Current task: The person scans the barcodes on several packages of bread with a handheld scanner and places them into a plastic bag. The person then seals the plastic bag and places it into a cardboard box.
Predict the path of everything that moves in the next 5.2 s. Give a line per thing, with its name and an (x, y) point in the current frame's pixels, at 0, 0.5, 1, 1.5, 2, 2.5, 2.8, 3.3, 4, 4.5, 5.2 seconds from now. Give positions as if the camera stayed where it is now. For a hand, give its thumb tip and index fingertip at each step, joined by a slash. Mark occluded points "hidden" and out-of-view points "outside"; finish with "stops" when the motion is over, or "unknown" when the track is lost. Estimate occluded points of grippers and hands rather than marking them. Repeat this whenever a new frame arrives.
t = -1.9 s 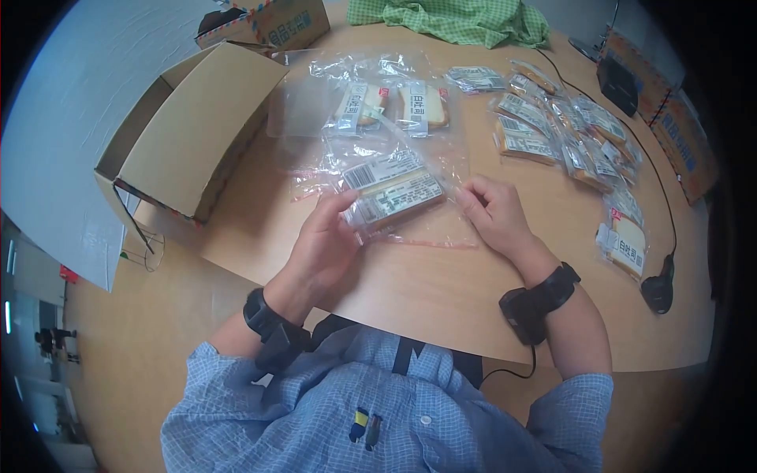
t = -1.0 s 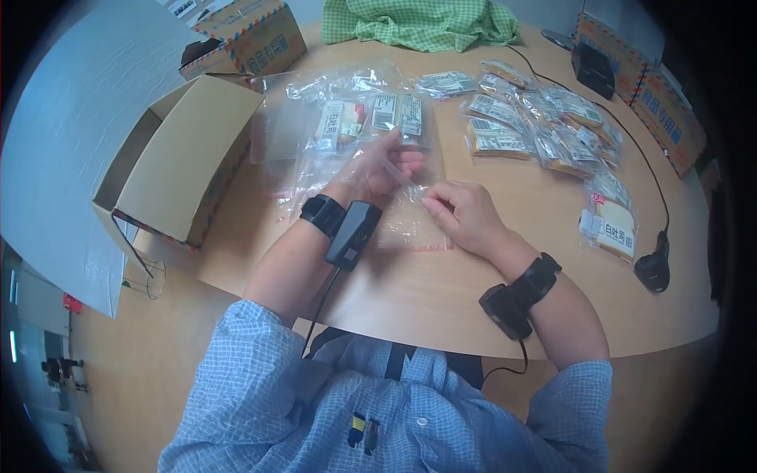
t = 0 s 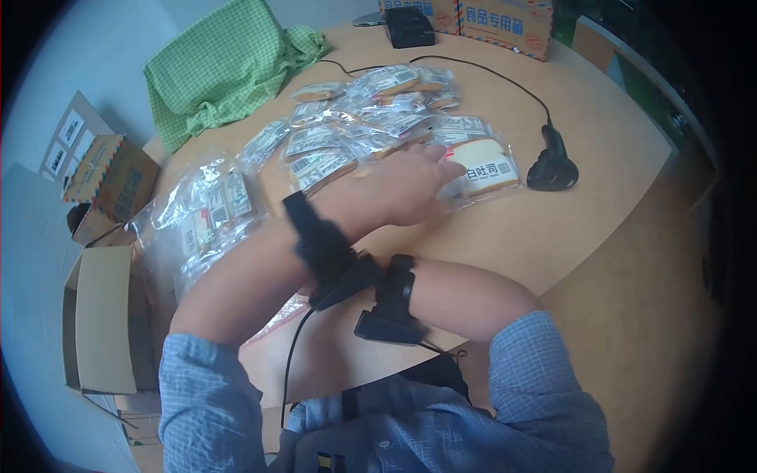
clear zip plastic bag: (225, 236) (229, 233) (208, 259) (207, 270) (211, 276) (210, 269) (210, 269) (206, 267) (205, 270) (208, 268) (210, 260)
packaged bread slice: (483, 168) (484, 161) (294, 288) (250, 325) (206, 297) (202, 260) (193, 239) (196, 222) (192, 223) (196, 214) (200, 214)
left hand: (447, 203)/(459, 173) (443, 178)/(447, 166) (240, 322)/(260, 297) (215, 344)/(237, 330) (203, 326)/(209, 315) (193, 285)/(191, 269) (181, 271)/(189, 263) (188, 249)/(195, 247) (202, 266)/(199, 254) (211, 257)/(200, 241) (237, 314)/(231, 280)
right hand: (280, 260)/(287, 256) (286, 266)/(284, 259) (262, 269)/(260, 272) (269, 270)/(278, 265) (269, 274)/(279, 270) (269, 275)/(278, 271) (270, 276)/(279, 273) stops

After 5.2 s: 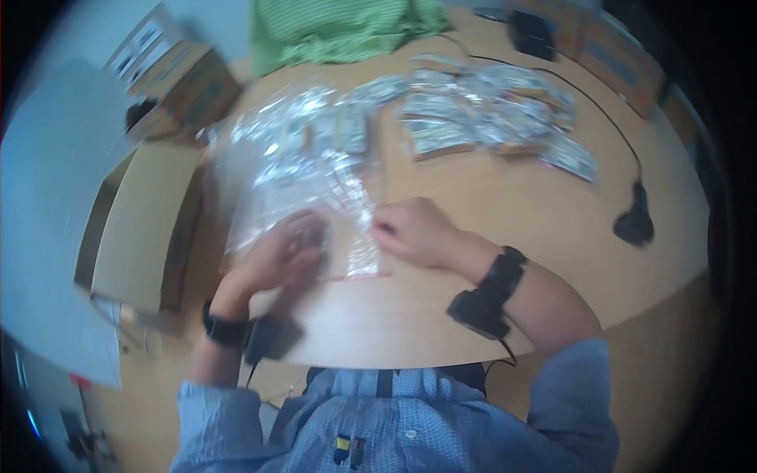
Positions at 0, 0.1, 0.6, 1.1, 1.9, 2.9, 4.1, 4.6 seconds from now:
clear zip plastic bag: (307, 189) (316, 175) (338, 174) (341, 177) (346, 183) (321, 142) (331, 198) (300, 201)
packaged bread slice: (433, 108) (433, 108) (433, 108) (433, 108) (433, 108) (434, 110) (386, 81) (385, 302)
left hand: (316, 256)/(319, 218) (311, 255)/(315, 207) (331, 249)/(349, 192) (293, 200)/(299, 189) (433, 142)/(425, 118) (441, 114)/(437, 112) (372, 49)/(372, 40) (353, 263)/(377, 252)
right hand: (374, 231)/(381, 230) (376, 233)/(386, 231) (365, 258)/(388, 236) (371, 245)/(387, 235) (372, 240)/(383, 235) (377, 236)/(378, 229) (376, 235)/(379, 230) (377, 205)/(385, 198)

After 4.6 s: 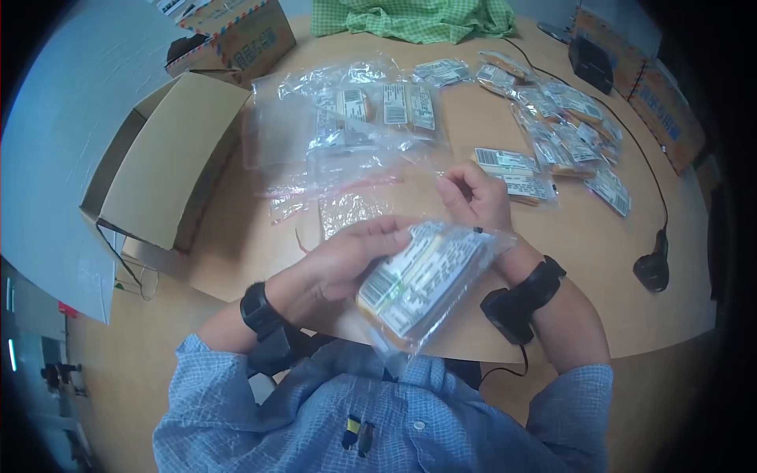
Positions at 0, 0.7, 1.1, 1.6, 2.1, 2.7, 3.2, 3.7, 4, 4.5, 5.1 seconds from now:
clear zip plastic bag: (361, 160) (372, 147) (369, 151) (375, 150) stops
packaged bread slice: (423, 281) (379, 208) (392, 218) (372, 171) (378, 176) (365, 156) (357, 162) (354, 142) (354, 142) (346, 128) (359, 114)
left hand: (408, 234)/(428, 230) (371, 191)/(358, 156) (384, 221)/(385, 180) (360, 158)/(353, 130) (395, 227)/(383, 145) (362, 169)/(357, 128) (363, 212)/(365, 146) (368, 179)/(369, 133) (373, 189)/(366, 135) (376, 181)/(387, 157) (365, 174)/(367, 120)
right hand: (440, 183)/(448, 179) (435, 187)/(444, 187) (437, 182)/(446, 182) (432, 187)/(442, 188) (432, 189)/(442, 189) (431, 191)/(439, 191) (428, 194)/(438, 193) stops

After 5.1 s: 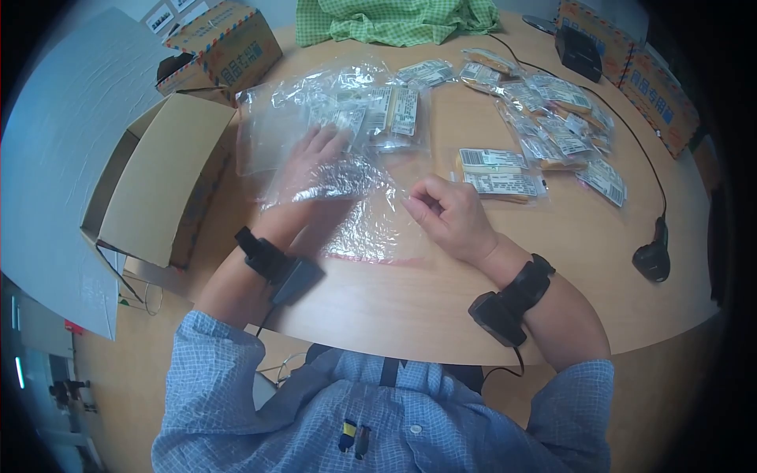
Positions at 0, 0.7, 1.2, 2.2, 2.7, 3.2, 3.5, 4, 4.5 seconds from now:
clear zip plastic bag: (355, 160) (358, 156) (349, 157) (348, 160) (348, 159) (352, 141) (349, 140) (357, 154) (344, 165)
packaged bread slice: (497, 173) (497, 173) (497, 173) (497, 173) (497, 173) (497, 173) (509, 175) (493, 89) (297, 283)
left hand: (350, 183)/(347, 130) (340, 152)/(323, 115) (381, 210)/(376, 199) (387, 234)/(391, 204) (387, 240)/(395, 209) (439, 185)/(434, 178) (484, 208)/(502, 170) (463, 80)/(474, 68) (249, 281)/(278, 237)
right hand: (406, 203)/(418, 203) (409, 200)/(420, 202) (409, 201)/(418, 201) (408, 201)/(418, 202) (408, 202)/(417, 202) (409, 216)/(414, 211) (408, 242)/(407, 208) (406, 220)/(411, 211) (437, 144)/(436, 150)

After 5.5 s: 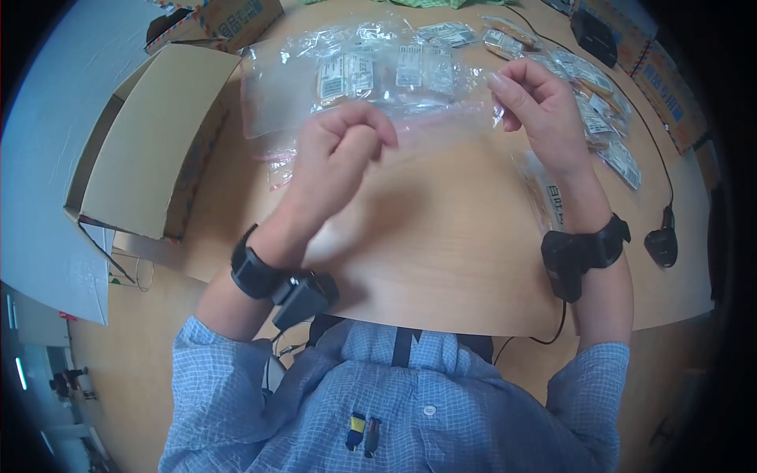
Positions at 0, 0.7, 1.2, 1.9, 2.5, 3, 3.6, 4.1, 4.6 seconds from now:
clear zip plastic bag: (390, 112) (385, 99) (390, 98) (386, 90) (390, 81) (403, 103) (408, 107) (375, 156) (383, 115)
packaged bread slice: (425, 69) (425, 69) (425, 69) (425, 69) (425, 69) (425, 69) (425, 69) (425, 69) (432, 115)
packaged bread slice: (347, 76) (352, 66) (360, 65) (361, 61) (363, 56) (353, 58) (353, 58) (353, 58) (331, 117)
left hand: (371, 137)/(394, 146) (335, 94)/(346, 71) (351, 100)/(349, 52) (350, 79)/(340, 53) (353, 103)/(344, 53) (401, 95)/(434, 42) (378, 104)/(407, 91) (255, 166)/(271, 122) (302, 121)/(317, 134)
right hand: (492, 78)/(488, 86) (453, 107)/(462, 108) (460, 105)/(471, 108) (452, 107)/(462, 108) (472, 92)/(482, 99) (486, 122)/(497, 125) (498, 152)/(506, 159) (492, 174)/(457, 114) (477, 119)/(472, 150)

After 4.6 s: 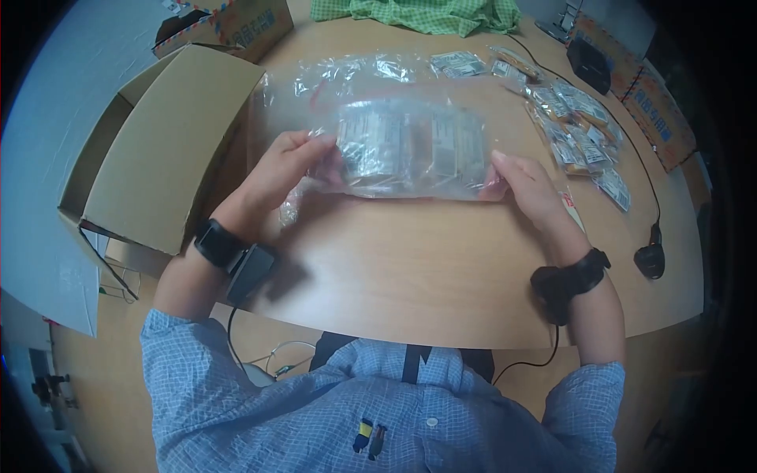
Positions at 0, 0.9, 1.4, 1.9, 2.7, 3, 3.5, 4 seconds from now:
clear zip plastic bag: (408, 144) (443, 141) (97, 22) (125, 129) hidden hidden hidden hidden
packaged bread slice: (455, 148) (474, 139) hidden hidden hidden hidden hidden hidden
packaged bread slice: (373, 144) (394, 144) hidden hidden hidden hidden hidden hidden
packaged bread slice: (570, 210) (570, 210) (570, 210) (570, 210) (564, 236) (543, 220) stops
stack of clear plastic bags: (296, 112) (296, 112) (296, 112) (296, 112) (400, 114) (426, 112) (426, 124) (437, 166)
left hand: (333, 144)/(344, 158) (435, 117)/(413, 87) unknown
right hand: (495, 153)/(487, 181) (500, 140)/(500, 152) (492, 149)/(492, 160) (488, 154)/(487, 160) (547, 217)/(558, 184) (523, 196)/(537, 169) (530, 197)/(542, 174) (538, 188)/(546, 166)

